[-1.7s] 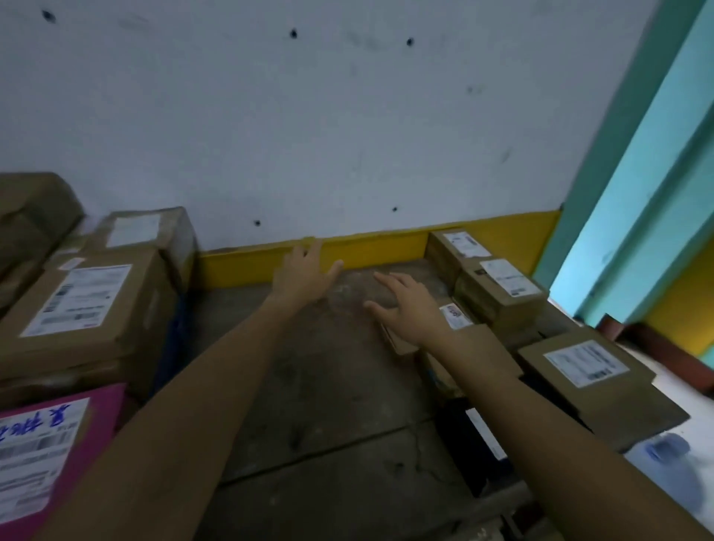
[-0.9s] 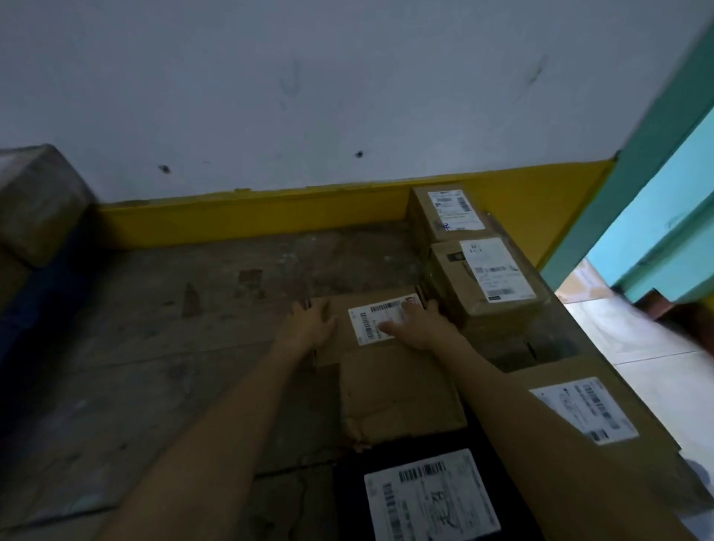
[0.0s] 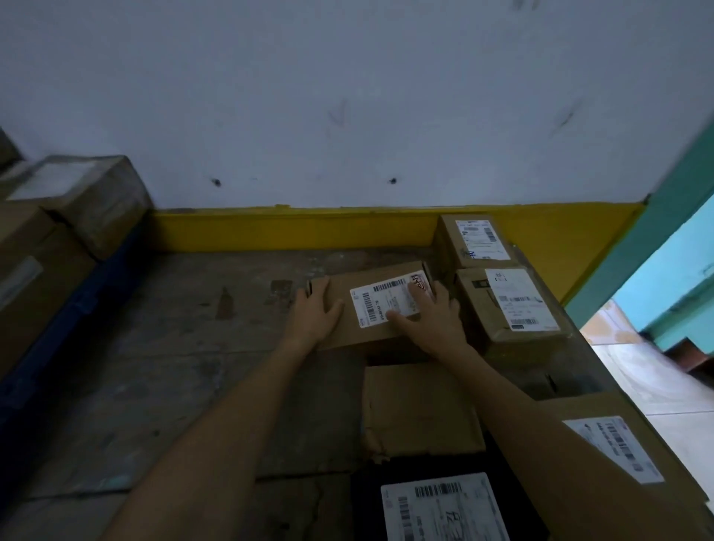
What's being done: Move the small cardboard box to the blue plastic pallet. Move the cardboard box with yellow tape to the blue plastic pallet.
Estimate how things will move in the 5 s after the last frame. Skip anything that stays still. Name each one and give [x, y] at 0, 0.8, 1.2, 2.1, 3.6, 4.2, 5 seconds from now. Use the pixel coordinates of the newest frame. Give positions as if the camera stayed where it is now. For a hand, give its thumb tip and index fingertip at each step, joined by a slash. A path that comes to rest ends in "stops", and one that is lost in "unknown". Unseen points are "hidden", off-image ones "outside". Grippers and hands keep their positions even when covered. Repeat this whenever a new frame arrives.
flat cardboard box with red-marked label: [370, 305] [84, 265] outside outside outside stops
left hand: [341, 297]/[325, 275] [92, 218]/[95, 183] outside outside outside [254, 399]/[259, 352] [412, 403]/[379, 357]
right hand: [388, 311]/[411, 279] [165, 266]/[239, 215] outside outside outside/[37, 314] [278, 457]/[323, 393] [418, 416]/[446, 370]

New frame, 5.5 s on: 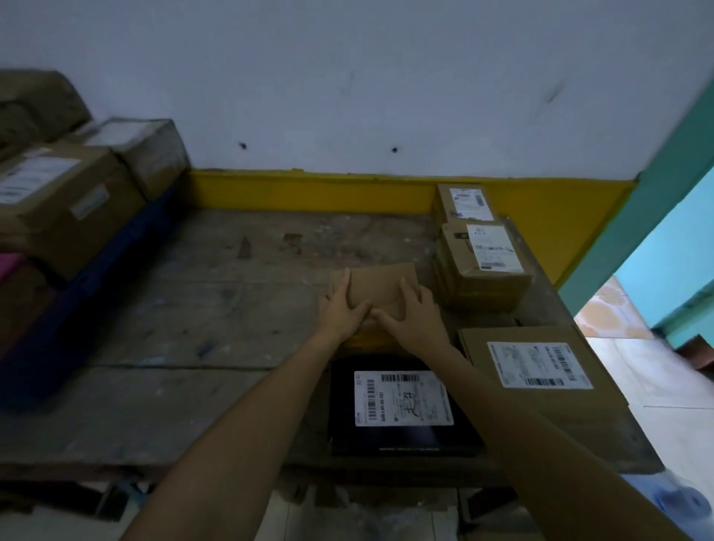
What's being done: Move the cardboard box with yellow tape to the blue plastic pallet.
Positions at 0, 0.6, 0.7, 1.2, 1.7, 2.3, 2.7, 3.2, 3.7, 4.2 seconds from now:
cardboard box with yellow tape: [377, 297] [269, 276] [237, 274] outside outside outside outside outside outside outside
left hand: [370, 298]/[343, 267] [256, 278]/[229, 236] [220, 273]/[193, 227] outside outside outside outside outside outside outside
right hand: [373, 308]/[401, 277] [256, 291]/[308, 248] [215, 288]/[278, 243] outside outside outside outside outside outside outside

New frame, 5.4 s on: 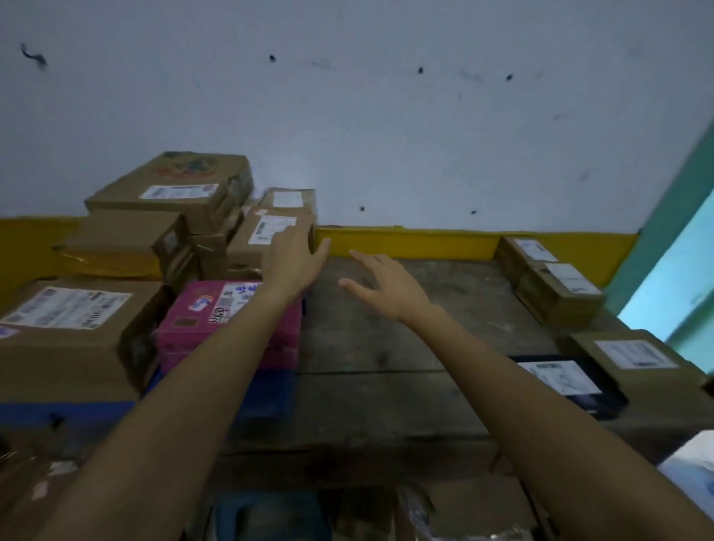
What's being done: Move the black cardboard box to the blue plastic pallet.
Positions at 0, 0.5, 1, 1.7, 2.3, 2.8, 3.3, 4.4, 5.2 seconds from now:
black cardboard box: [563, 383] [563, 383] [565, 383] [545, 381] [529, 338] [415, 295] [208, 275] [74, 291] [60, 295]
left hand: [326, 234]/[314, 219] [442, 294]/[426, 269] [516, 355]/[490, 333] [512, 372]/[480, 348] [500, 325]/[466, 303] [386, 277]/[348, 248] [173, 257]/[133, 232] [44, 266]/[37, 250] [162, 233]/[166, 214]
right hand: [340, 277]/[352, 246] [455, 314]/[464, 286] [551, 368]/[563, 346] [549, 384]/[560, 361] [535, 339]/[546, 317] [427, 293]/[449, 263] [225, 270]/[258, 236] [65, 284]/[130, 261] [171, 287]/[196, 256]

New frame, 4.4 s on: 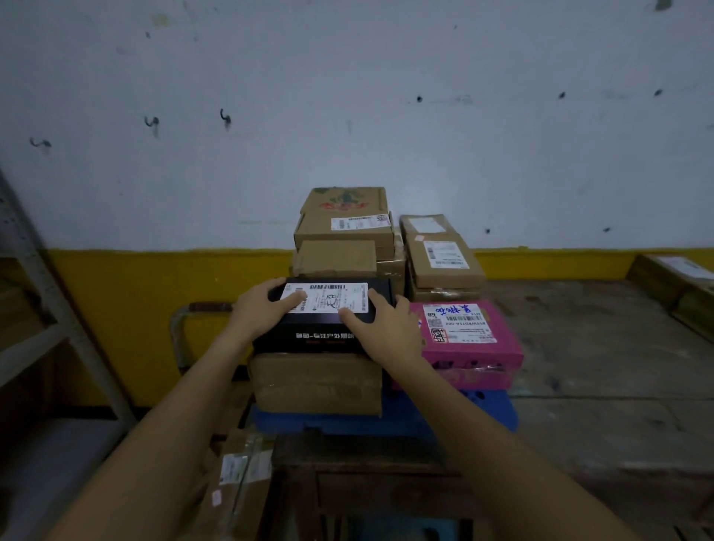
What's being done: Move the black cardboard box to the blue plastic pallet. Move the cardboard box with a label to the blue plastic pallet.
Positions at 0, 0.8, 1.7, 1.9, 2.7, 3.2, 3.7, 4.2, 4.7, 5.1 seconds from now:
black cardboard box: [324, 312] [305, 315] [305, 315] [305, 315] [305, 315] [305, 315] [305, 315] [305, 315] [305, 315] hidden
narrow cardboard box with label: [669, 274] [669, 274] [669, 274] [669, 274] [670, 273] [681, 258] [688, 198] [633, 206] [498, 183] [436, 176]
left hand: [305, 290]/[284, 277] [421, 259]/[409, 242] outside/[701, 242] outside/[703, 222] [676, 262]/[654, 251] [686, 246]/[664, 236] [701, 184]/[681, 166] [652, 191]/[638, 162] [512, 161]/[497, 143] [442, 156]/[430, 146]
right hand: [342, 306]/[370, 285] [442, 308]/[443, 279] outside outside [683, 269]/[684, 259] [694, 251]/[694, 238] [705, 197]/[711, 171] [661, 211]/[672, 170] [515, 170]/[521, 152] [446, 159]/[456, 148]

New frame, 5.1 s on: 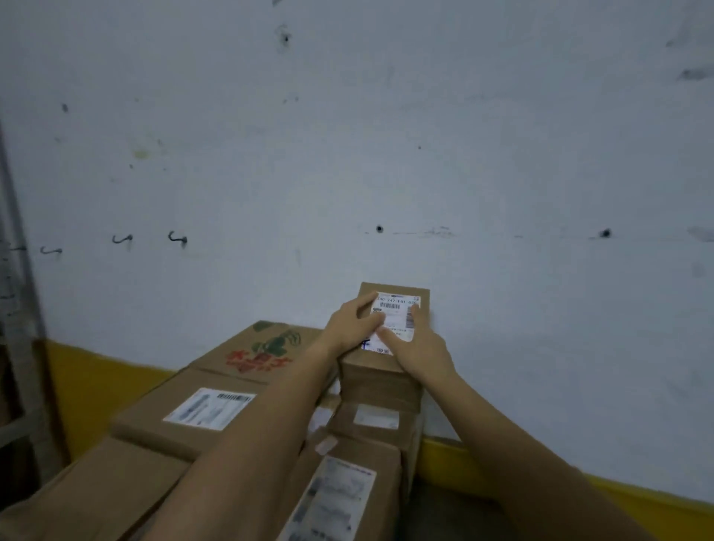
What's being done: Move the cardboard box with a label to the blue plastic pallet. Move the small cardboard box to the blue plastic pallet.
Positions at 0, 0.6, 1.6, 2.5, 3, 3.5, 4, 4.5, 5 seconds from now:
narrow cardboard box with label: [387, 335] [381, 374] [383, 361] stops
small taped cardboard box with label: outside outside outside outside outside outside outside outside [349, 426]
left hand: [381, 313]/[375, 292] [374, 349]/[372, 337] [598, 509]/[577, 448] outside outside outside outside outside/[451, 478] [330, 400]/[332, 355]
right hand: [380, 321]/[414, 300] [370, 353]/[404, 343] outside/[654, 537] outside outside outside outside outside/[600, 504] [357, 439]/[424, 388]

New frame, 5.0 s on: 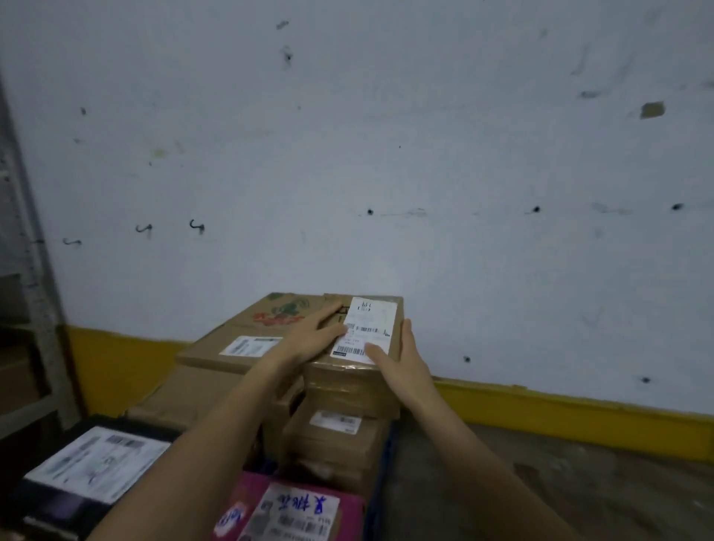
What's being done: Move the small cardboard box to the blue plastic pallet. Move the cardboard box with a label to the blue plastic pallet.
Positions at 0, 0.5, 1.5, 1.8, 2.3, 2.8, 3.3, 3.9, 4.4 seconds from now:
left hand: [345, 321]/[344, 296] [350, 328]/[352, 316] [349, 308]/[352, 302] [427, 350]/[426, 324] outside/[666, 494] outside outside outside outside
right hand: [366, 339]/[407, 312] [360, 338]/[393, 325] [378, 339]/[412, 327] [434, 407]/[462, 372] outside outside outside outside outside

